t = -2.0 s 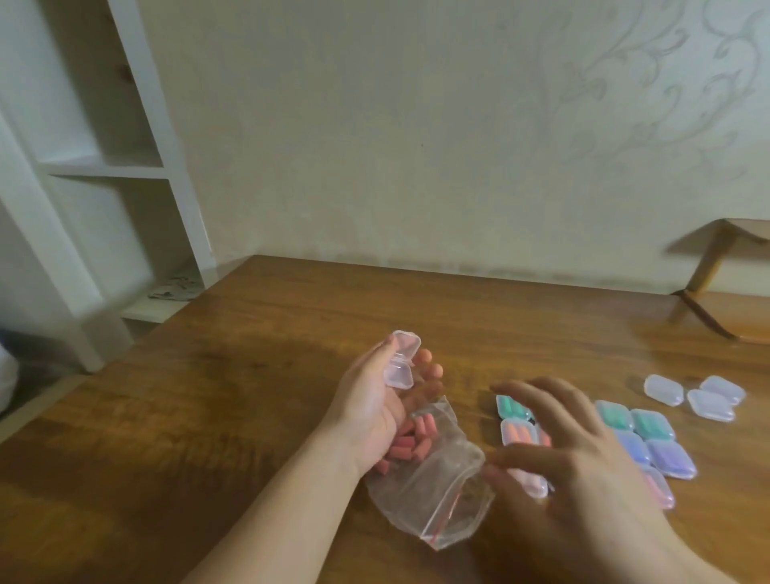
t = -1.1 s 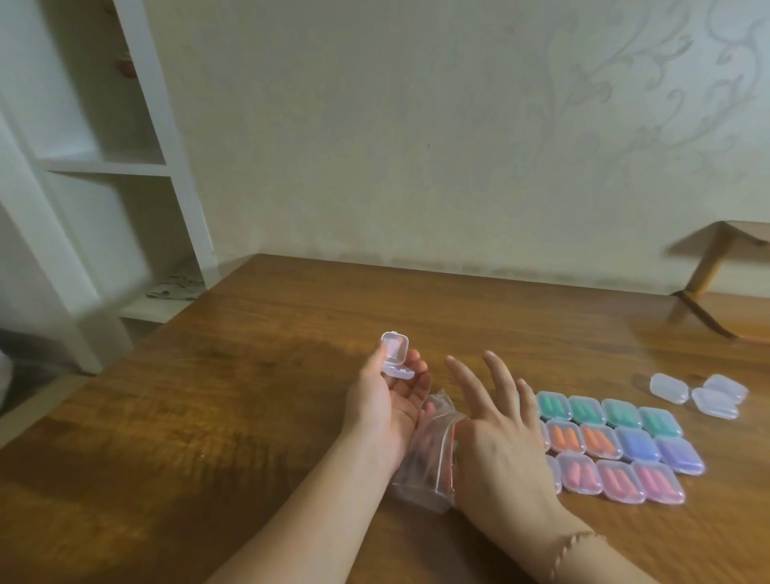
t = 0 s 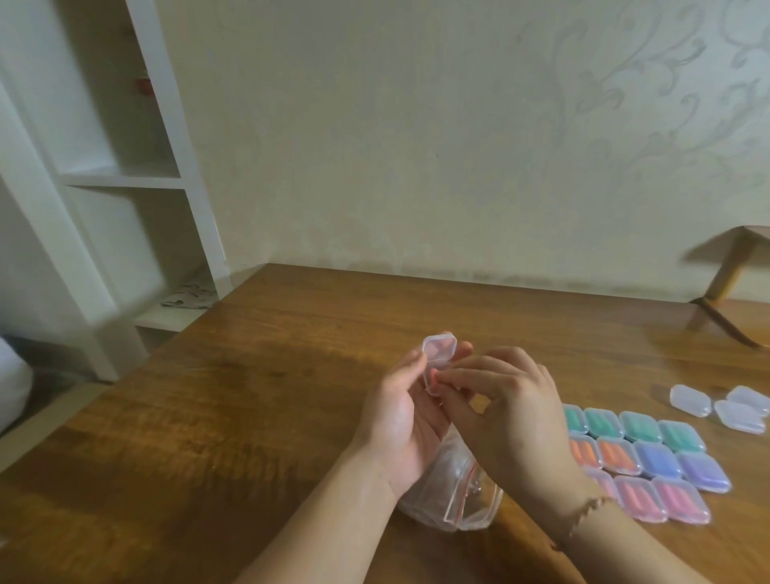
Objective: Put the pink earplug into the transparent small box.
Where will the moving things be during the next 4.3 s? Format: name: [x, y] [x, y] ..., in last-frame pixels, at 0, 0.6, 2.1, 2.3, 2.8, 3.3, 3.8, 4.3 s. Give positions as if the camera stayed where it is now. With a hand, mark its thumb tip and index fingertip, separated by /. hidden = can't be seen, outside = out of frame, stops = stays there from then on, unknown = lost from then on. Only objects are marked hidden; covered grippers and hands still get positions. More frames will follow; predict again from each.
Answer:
small transparent box: [438, 361] [392, 358] [458, 370] [459, 372] [460, 377] [482, 393] [637, 434] [735, 501]
pink foam earplug: [434, 378] [399, 368] [456, 389] [454, 387] [455, 389] [474, 393] [633, 437] [733, 501]
pink foam earplug: hidden hidden [474, 384] [473, 383] [470, 387] [488, 392] [646, 436] [744, 503]
left hand: [424, 352]/[460, 351] [391, 351]/[404, 346] [457, 368]/[488, 356] [455, 368]/[473, 351] [445, 357]/[477, 353] [479, 387]/[502, 330] [630, 449]/[655, 404] outside
right hand: [435, 392]/[432, 381] [457, 480]/[462, 491] [469, 397]/[480, 391] [476, 396]/[478, 385] [492, 383]/[482, 383] [491, 389]/[487, 392] [659, 430]/[648, 420] [756, 490]/outside

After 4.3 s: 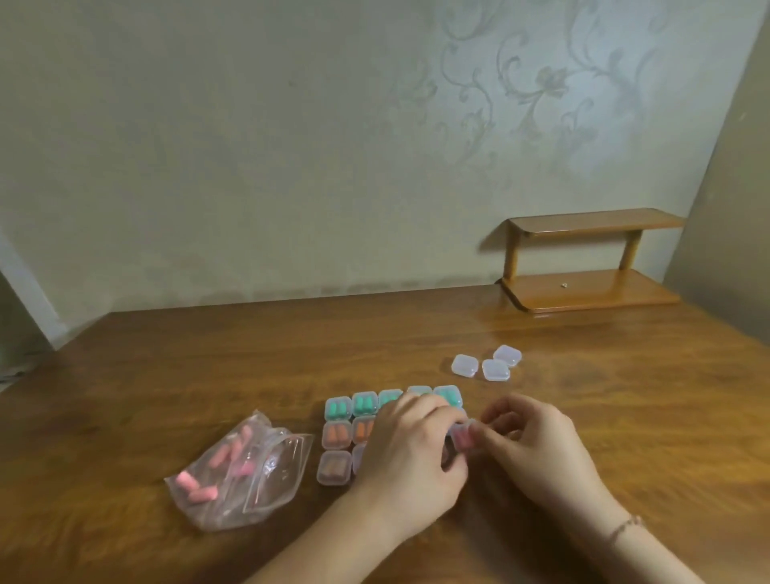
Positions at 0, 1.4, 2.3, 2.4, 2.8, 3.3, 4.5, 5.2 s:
small transparent box: [464, 365] [444, 384] [234, 462] [240, 442] [220, 406] [204, 409] [239, 413] [240, 407]
pink foam earplug: hidden hidden hidden hidden hidden hidden [247, 416] [214, 437]
left hand: [469, 445]/[475, 413] [461, 387]/[464, 329] [262, 509]/[266, 357] [257, 479]/[260, 357] [217, 392]/[237, 384] [195, 385]/[226, 382] [208, 389]/[251, 388] [217, 395]/[254, 394]
right hand: [464, 425]/[485, 429] [465, 384]/[462, 381] [219, 434]/[205, 419] [213, 410]/[211, 402] [209, 377]/[220, 363] [231, 491]/[259, 495] [243, 433]/[247, 426] [204, 460]/[204, 439]

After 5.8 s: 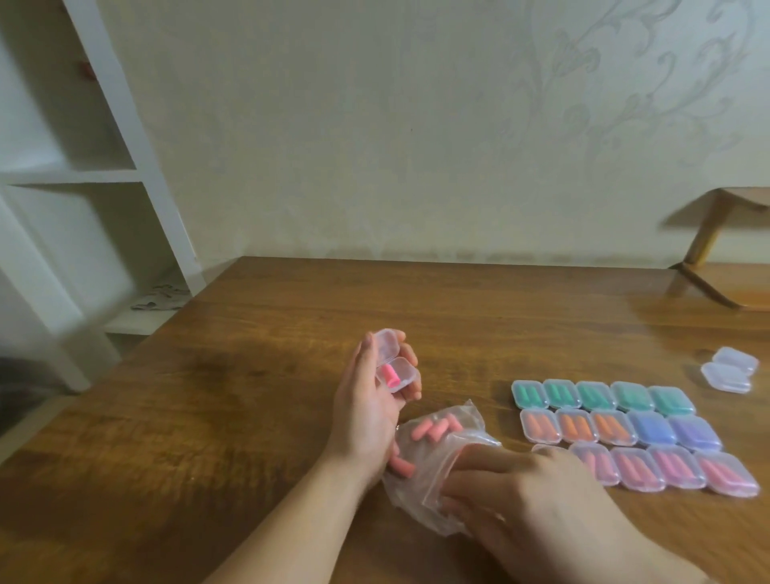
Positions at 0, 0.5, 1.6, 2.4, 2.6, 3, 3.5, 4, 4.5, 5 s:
small transparent box: [392, 364] [395, 366] [406, 372] [412, 373] [428, 376] [462, 402] [457, 408] [529, 361] outside [710, 404]
clear plastic zip bag: [437, 465] [436, 457] [440, 456] [461, 467] [482, 477] stops
pink foam earplug: [389, 376] [392, 377] [403, 384] [407, 385] [423, 389] [455, 415] [451, 407] [519, 365] [761, 376] [700, 405]
pink foam earplug: hidden hidden hidden [507, 501] [558, 410] [473, 405] [464, 404] [535, 361] outside [718, 406]
left hand: [378, 331]/[409, 344] [380, 332]/[409, 343] [401, 334]/[422, 347] [399, 343]/[426, 347] [418, 351]/[445, 352] [456, 371]/[491, 377] [461, 392]/[486, 356] [552, 397]/[537, 346] outside [749, 403]/[739, 389]
right hand: [448, 516]/[436, 511] [421, 483]/[450, 477] [426, 522]/[437, 493] [496, 500]/[502, 496] [579, 415]/[567, 401] [485, 424]/[477, 421] [503, 404]/[497, 403] [559, 352]/[548, 349] outside [754, 388]/[730, 340]

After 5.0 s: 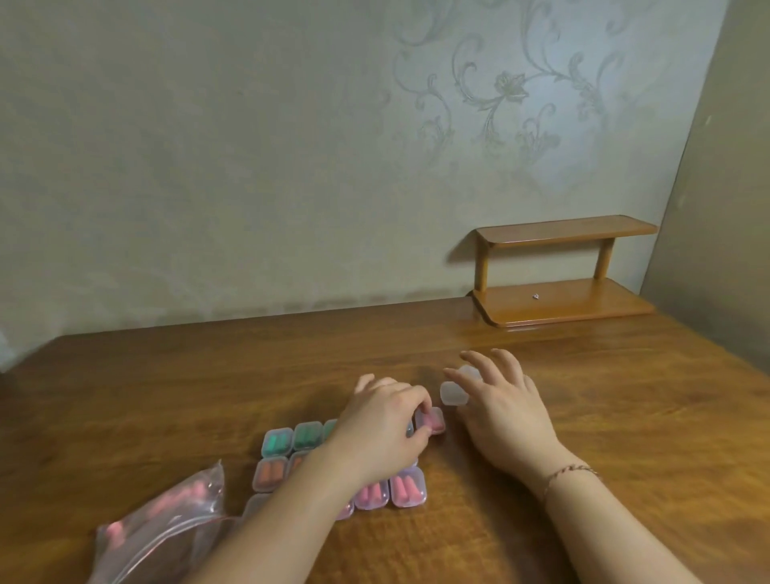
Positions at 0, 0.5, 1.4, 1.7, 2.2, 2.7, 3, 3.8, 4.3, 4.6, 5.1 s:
small transparent box: [454, 394] [455, 391] [131, 387] [150, 402] [154, 403] [172, 440] [171, 444] [171, 448] [154, 438] [170, 444] [163, 454]
clear plastic zip bag: [162, 530] [162, 530] [162, 530] [162, 530] [162, 530] [162, 530] [151, 547] [134, 542] outside stops
pink foam earplug: hidden hidden hidden hidden hidden hidden hidden hidden [103, 480] [142, 450] [157, 474]
left hand: [436, 417]/[438, 404] [428, 405]/[426, 368] [47, 403]/[126, 356] [103, 408]/[143, 368] [131, 405]/[160, 371] [162, 417]/[179, 401] [156, 420]/[177, 404] [158, 418]/[181, 405] [143, 407]/[165, 391] [150, 411]/[193, 402] [143, 413]/[185, 404]
right hand: [456, 400]/[443, 361] [451, 395]/[445, 362] [153, 385]/[166, 382] [156, 396]/[173, 397] [134, 382]/[134, 379] outside [205, 546]/[210, 541] [184, 500]/[200, 501] [81, 505]/[116, 487] [144, 470]/[144, 456] [155, 503]/[145, 486]

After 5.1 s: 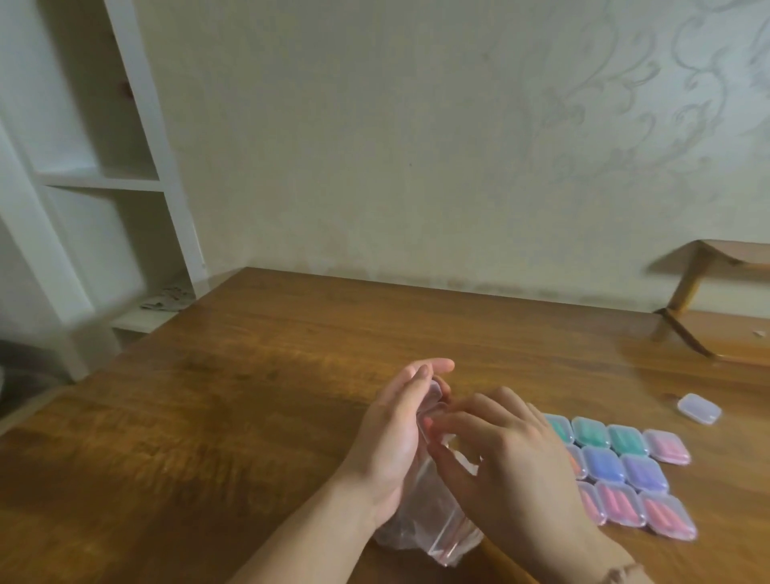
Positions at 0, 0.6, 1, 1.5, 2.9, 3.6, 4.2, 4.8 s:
small transparent box: [432, 407] [395, 400] [398, 406] [397, 406] [446, 416] [481, 404] [699, 454] [676, 478]
clear plastic zip bag: [427, 513] [427, 513] [415, 492] [428, 494] [458, 520] stops
pink foam earplug: [428, 425] [392, 414] [396, 420] [395, 421] [437, 426] [473, 406] [695, 455] [673, 479]
pink foam earplug: hidden hidden hidden hidden [452, 421] [486, 402] [706, 454] [680, 480]
left hand: [427, 365]/[464, 366] [379, 351]/[405, 356] [383, 357]/[410, 365] [379, 356]/[409, 365] [441, 384]/[469, 358] [496, 422]/[485, 377] [739, 464]/[744, 437] [723, 488]/[722, 458]
right hand: [425, 452]/[421, 434] [449, 517]/[454, 529] [446, 479]/[456, 495] [461, 484]/[460, 499] [470, 412]/[477, 414] [494, 403]/[517, 397] [721, 446]/[731, 444] [698, 470]/[718, 481]

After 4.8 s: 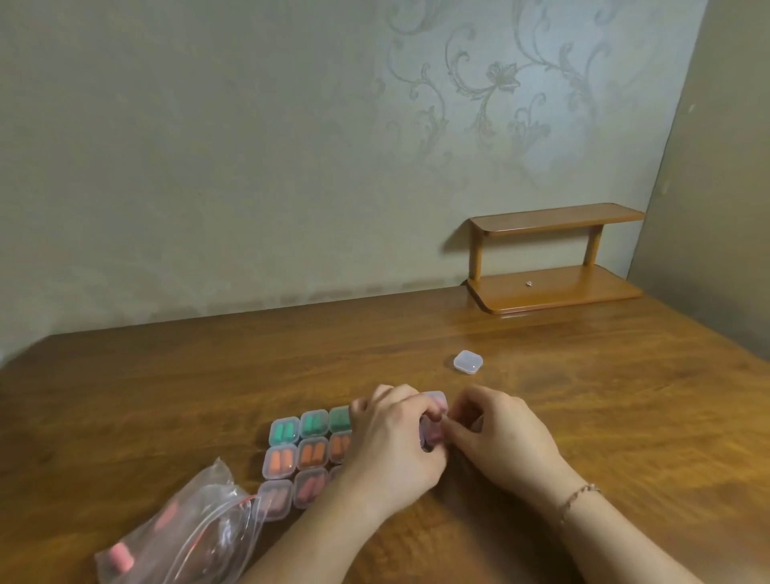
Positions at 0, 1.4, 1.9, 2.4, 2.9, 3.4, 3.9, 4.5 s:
small transparent box: [468, 361] [436, 379] [185, 464] [131, 477] [161, 444] [122, 472] [138, 474] [136, 473]
clear plastic zip bag: [184, 532] [184, 532] [184, 532] [184, 532] [184, 532] [168, 549] [177, 539] [162, 544]
left hand: [449, 428]/[451, 402] [428, 366]/[434, 362] [69, 567]/[171, 452] [52, 542]/[105, 476] [118, 477]/[138, 421] [103, 457]/[125, 455] [120, 461]/[134, 449] [101, 463]/[131, 456]
right hand: [438, 418]/[454, 422] [444, 384]/[445, 366] [173, 450]/[200, 463] [123, 469]/[121, 465] [131, 466]/[133, 460] [180, 576]/[205, 561] [186, 531]/[203, 542] [171, 546]/[187, 547]

